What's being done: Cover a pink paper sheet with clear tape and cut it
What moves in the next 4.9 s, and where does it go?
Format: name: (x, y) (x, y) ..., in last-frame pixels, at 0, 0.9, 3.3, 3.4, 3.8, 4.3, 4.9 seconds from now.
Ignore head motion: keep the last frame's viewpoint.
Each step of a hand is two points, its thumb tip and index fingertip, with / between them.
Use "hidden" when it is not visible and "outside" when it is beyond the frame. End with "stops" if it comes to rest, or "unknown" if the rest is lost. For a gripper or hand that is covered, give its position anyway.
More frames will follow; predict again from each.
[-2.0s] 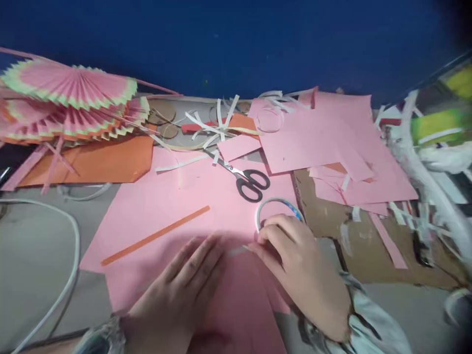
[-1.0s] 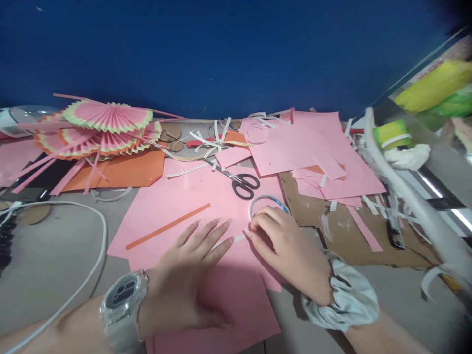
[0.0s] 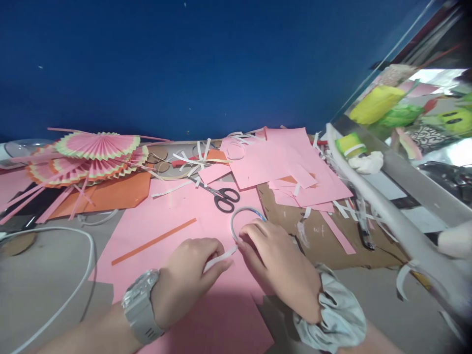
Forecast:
pink paper sheet with tape strip: (210, 310) (199, 317) (214, 289) (217, 290) (225, 293) (227, 302) (223, 301)
roll of tape: (249, 227) (212, 210) stops
black-handled scissors: (218, 195) (217, 192) hidden (274, 267) (265, 264) (250, 266) (247, 267)
left hand: (232, 257)/(218, 270) (220, 246)/(223, 256) (207, 228)/(205, 240) (205, 229)/(205, 241) (212, 239)/(206, 259) (224, 252)/(222, 269) (222, 250)/(221, 266)
right hand: (242, 240)/(244, 244) (226, 196)/(226, 195) unknown

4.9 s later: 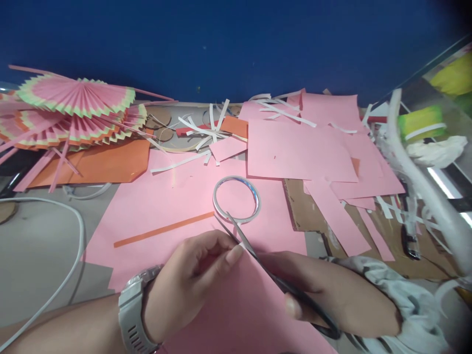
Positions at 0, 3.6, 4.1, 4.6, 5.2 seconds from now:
pink paper sheet with tape strip: (240, 315) (228, 315) (229, 336) outside (160, 338)
black-handled scissors: (274, 277) (275, 278) (301, 237) (323, 205) (300, 183)
left hand: (239, 249)/(235, 265) (240, 245)/(234, 260) (246, 261)/(243, 275) outside (185, 246)/(202, 214)
right hand: (273, 310)/(235, 268) (264, 286)/(252, 296) unknown

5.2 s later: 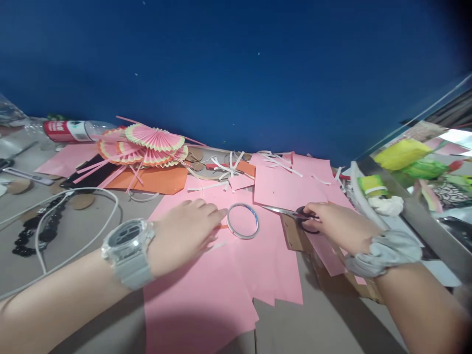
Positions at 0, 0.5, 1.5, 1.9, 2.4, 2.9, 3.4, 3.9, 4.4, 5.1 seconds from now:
pink paper sheet with tape strip: (198, 295) (207, 294) (234, 262) (242, 268) (242, 272) (241, 272) (251, 271) stops
roll of tape: (243, 220) (243, 220) (284, 222) (281, 229) (258, 240) (270, 236) (280, 247) (339, 241) (314, 240) (292, 232)
left hand: (218, 237)/(228, 219) (201, 290)/(209, 243) (243, 244)/(254, 228) (240, 279)/(249, 235) (227, 288)/(237, 243) (206, 278)/(221, 244) (251, 276)/(234, 290) (214, 239)/(201, 256) (216, 245)/(208, 258) (216, 255)/(211, 264)
right hand: (305, 220)/(304, 220) (299, 220)/(290, 216) (288, 241)/(290, 245) (283, 245)/(284, 250) (258, 259)/(253, 240) (275, 251)/(267, 241) (285, 272)/(285, 272) (363, 251)/(345, 241) (329, 268)/(320, 263) (291, 259)/(281, 239)

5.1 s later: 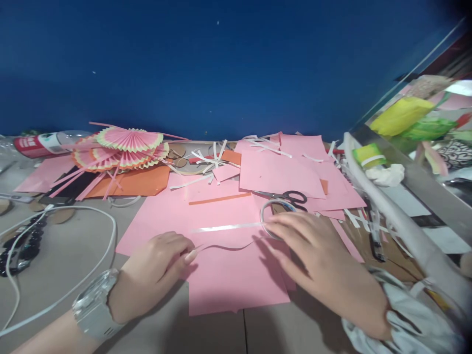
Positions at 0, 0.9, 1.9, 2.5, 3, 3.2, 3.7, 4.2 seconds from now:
pink paper sheet with tape strip: (235, 265) (231, 267) (235, 289) stops
left hand: (194, 252)/(194, 261) (187, 277)/(198, 239) (207, 332)/(208, 273) (184, 343)/(206, 272) (179, 342)/(202, 269) (181, 334)/(201, 267) (180, 331)/(200, 273) (180, 333)/(200, 272)
right hand: (274, 247)/(264, 227) (224, 242)/(226, 253) (204, 258)/(212, 267) (210, 254)/(214, 262) stops

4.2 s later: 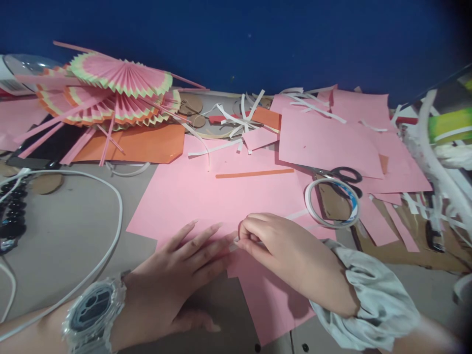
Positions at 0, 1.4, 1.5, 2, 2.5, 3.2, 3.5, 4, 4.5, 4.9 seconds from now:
left hand: (220, 325)/(233, 257) (216, 314)/(231, 255) (215, 313)/(232, 254) (217, 317)/(234, 256) (216, 316)/(232, 256) (215, 318)/(234, 255) (217, 318)/(232, 256) (217, 319)/(234, 257) (218, 322)/(233, 255) (217, 318)/(233, 256)

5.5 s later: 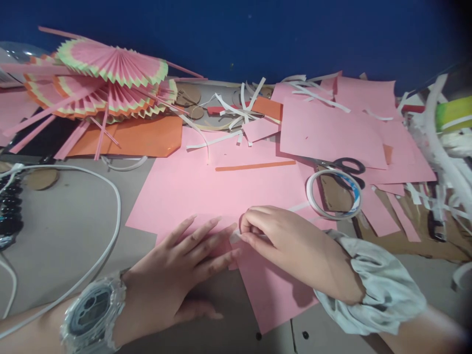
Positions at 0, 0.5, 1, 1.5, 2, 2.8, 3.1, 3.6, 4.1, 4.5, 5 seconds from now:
left hand: (217, 313)/(238, 251) (225, 324)/(237, 245) (222, 318)/(236, 245) (221, 317)/(235, 247) (219, 315)/(237, 246) (215, 299)/(230, 244) (218, 301)/(237, 244) (218, 304)/(236, 243) (218, 306)/(234, 243) (217, 297)/(235, 243) (215, 299)/(234, 243)
right hand: (249, 229)/(254, 241) (248, 229)/(252, 241) (250, 231)/(252, 241) (250, 230)/(252, 241) (248, 230)/(252, 240) (250, 229)/(254, 241) (250, 229)/(256, 241) (247, 229)/(247, 240) (249, 230)/(249, 239) (258, 224)/(251, 217) (287, 213)/(277, 213)

